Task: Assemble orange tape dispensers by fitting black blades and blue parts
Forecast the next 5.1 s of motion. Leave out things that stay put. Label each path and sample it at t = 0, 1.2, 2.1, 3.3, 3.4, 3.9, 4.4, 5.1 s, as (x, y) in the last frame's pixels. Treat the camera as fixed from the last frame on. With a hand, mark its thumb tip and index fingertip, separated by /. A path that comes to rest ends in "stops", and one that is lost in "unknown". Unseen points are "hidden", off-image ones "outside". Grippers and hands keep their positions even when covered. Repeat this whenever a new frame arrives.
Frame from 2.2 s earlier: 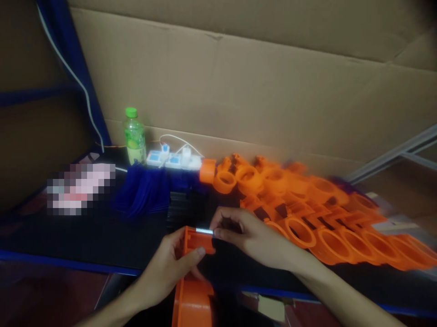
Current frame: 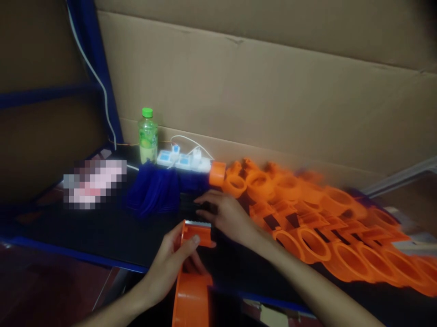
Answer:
orange tape dispenser body: (193, 276) (204, 278) (183, 275) (182, 273) (184, 271) (194, 265) (193, 267) (192, 275)
serrated metal blade: (198, 223) (199, 223) (186, 217) (181, 216) (180, 214) (179, 210) (178, 210) (186, 216)
black plastic blade strip: hidden (203, 233) (186, 224) (182, 223) (182, 221) (181, 218) (180, 217) (187, 222)
small blue side cap: hidden hidden hidden (191, 173) (195, 177) (202, 213) (192, 226) (200, 233)
left hand: (199, 231)/(204, 228) (209, 240)/(208, 230) (188, 220)/(193, 222) (182, 220)/(192, 225) (182, 218)/(191, 224) (183, 215)/(188, 213) (183, 214)/(184, 213) (189, 221)/(192, 222)
right hand: (199, 210)/(194, 203) (222, 237)/(212, 228) (203, 208)/(198, 204) (196, 170)/(193, 170) (201, 174)/(199, 176) (207, 211)/(204, 209) (200, 230)/(194, 225) (209, 235)/(199, 215)

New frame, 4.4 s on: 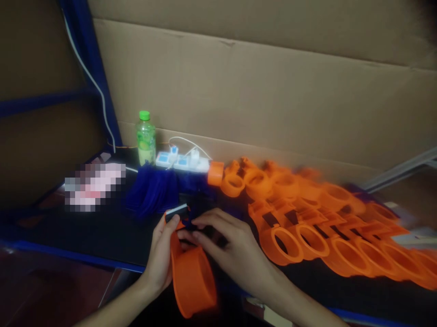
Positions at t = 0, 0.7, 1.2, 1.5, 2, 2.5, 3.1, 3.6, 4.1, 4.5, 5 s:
orange tape dispenser body: (192, 265) (191, 273) (189, 275) (187, 277) (185, 281) (182, 284) (183, 287) (184, 290) (188, 295) (194, 298) (221, 300)
serrated metal blade: (177, 210) (184, 215) (187, 217) (188, 217) (191, 221) (192, 223) (192, 226) (192, 227) (192, 230) (197, 234) (213, 227)
black plastic blade strip: (179, 216) (186, 222) (188, 223) (190, 224) (192, 227) (194, 229) (193, 233) (193, 235) (194, 238) (198, 245) (210, 234)
small blue side cap: (190, 224) (198, 232) (205, 230) (205, 231) (207, 236) (208, 239) (208, 242) (205, 245) (207, 249) (211, 255) (221, 249)
left hand: (181, 214)/(183, 213) (188, 220)/(191, 221) (188, 221)/(194, 222) (188, 221)/(195, 225) (188, 225)/(201, 244) (190, 226)/(203, 247) (189, 231)/(199, 232) (189, 232)/(197, 234) (192, 234)/(198, 234) (197, 239)/(205, 238) (210, 248)/(204, 236)
right hand: (198, 229)/(192, 224) (207, 233)/(196, 214) (208, 237)/(201, 215) (207, 239)/(201, 217) (210, 245)/(201, 223) (211, 249)/(203, 225) (210, 253)/(203, 230) (212, 252)/(203, 232) (213, 257)/(203, 236) (219, 263)/(205, 244) (232, 258)/(225, 246)

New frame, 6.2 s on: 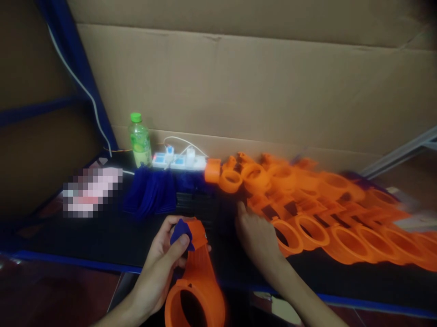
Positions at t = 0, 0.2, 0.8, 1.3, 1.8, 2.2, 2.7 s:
orange tape dispenser body: (196, 282) (197, 281) (203, 276) (206, 285) (205, 281) (204, 278) (199, 266)
small blue side cap: (182, 234) (182, 235) (182, 230) (182, 235) (179, 236) (179, 241) (182, 269)
large blue cover plate: (229, 218) (229, 217) (223, 219) (206, 240) (210, 240) (210, 247) (220, 269)
left hand: (190, 230)/(187, 218) (190, 231)/(186, 219) (188, 228)/(186, 218) (188, 232)/(185, 218) (185, 232)/(178, 214) (193, 244)/(176, 216) (201, 277)/(182, 214)
right hand: (245, 214)/(242, 215) (244, 213)/(241, 211) (235, 211)/(236, 211) (204, 257)/(208, 242) (202, 246)/(207, 227) (202, 252)/(206, 232) (211, 236)/(209, 232)

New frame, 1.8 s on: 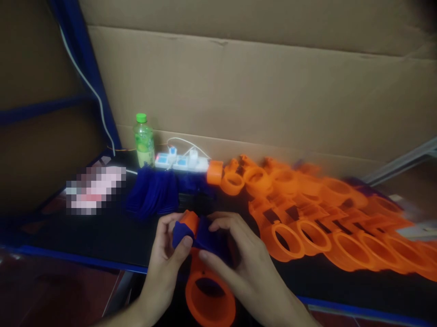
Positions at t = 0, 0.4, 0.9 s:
orange tape dispenser body: (207, 282) (207, 279) (202, 266)
small blue side cap: (182, 236) (181, 241) (185, 269)
large blue cover plate: (212, 242) (212, 248) (222, 270)
left hand: (188, 232)/(181, 214) (196, 244)/(179, 216) (204, 277)/(186, 215)
right hand: (205, 247)/(210, 229) (205, 252)/(209, 233) (214, 237)/(212, 233)

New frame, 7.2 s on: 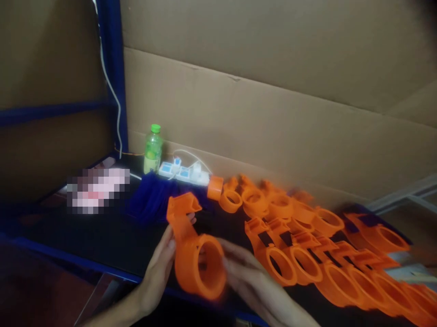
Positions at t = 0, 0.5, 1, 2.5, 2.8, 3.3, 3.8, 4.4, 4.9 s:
orange tape dispenser body: (195, 250) (171, 257) (173, 272) (175, 275) (178, 277) (178, 278) (179, 279) (183, 280) (183, 281)
serrated metal blade: hidden hidden hidden (204, 249) (222, 248) (221, 240) stops
left hand: (172, 235)/(185, 218) (164, 221)/(184, 223) (174, 228)/(183, 228) (178, 231)/(187, 233) (182, 232)/(190, 231) (185, 235)/(193, 232) (187, 236)/(194, 231) (193, 239)/(196, 233) (193, 239)/(197, 236)
right hand: (223, 256)/(209, 238) (201, 264)/(191, 266) (202, 259)/(190, 249) (218, 253)/(214, 256) (231, 252)/(233, 258) (230, 244)/(230, 250) (228, 245)/(229, 251) (233, 249)/(233, 252) (233, 249)/(233, 253)

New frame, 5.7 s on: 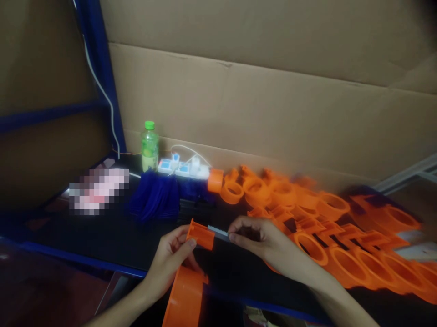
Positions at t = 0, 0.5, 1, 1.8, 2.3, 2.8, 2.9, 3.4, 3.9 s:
orange tape dispenser body: (187, 278) (189, 280) (191, 283) (192, 284) (178, 272) stops
serrated metal blade: (218, 232) (215, 233) (212, 234) (209, 233) (186, 214) stops
black plastic blade strip: hidden hidden hidden hidden hidden (205, 228) (205, 228) (206, 227) (219, 218)
left hand: (198, 236)/(202, 226) (200, 239)/(204, 228) (204, 247)/(207, 231) (204, 247)/(208, 233) (179, 226)/(187, 226) (182, 227)/(189, 223) stops
right hand: (227, 233)/(230, 238) (223, 233)/(227, 239) (220, 237)/(225, 239) (217, 234)/(220, 236) (215, 229)/(213, 225) (214, 230)/(210, 224) (214, 230)/(210, 225) (214, 229)/(211, 223) (230, 220)/(231, 214)

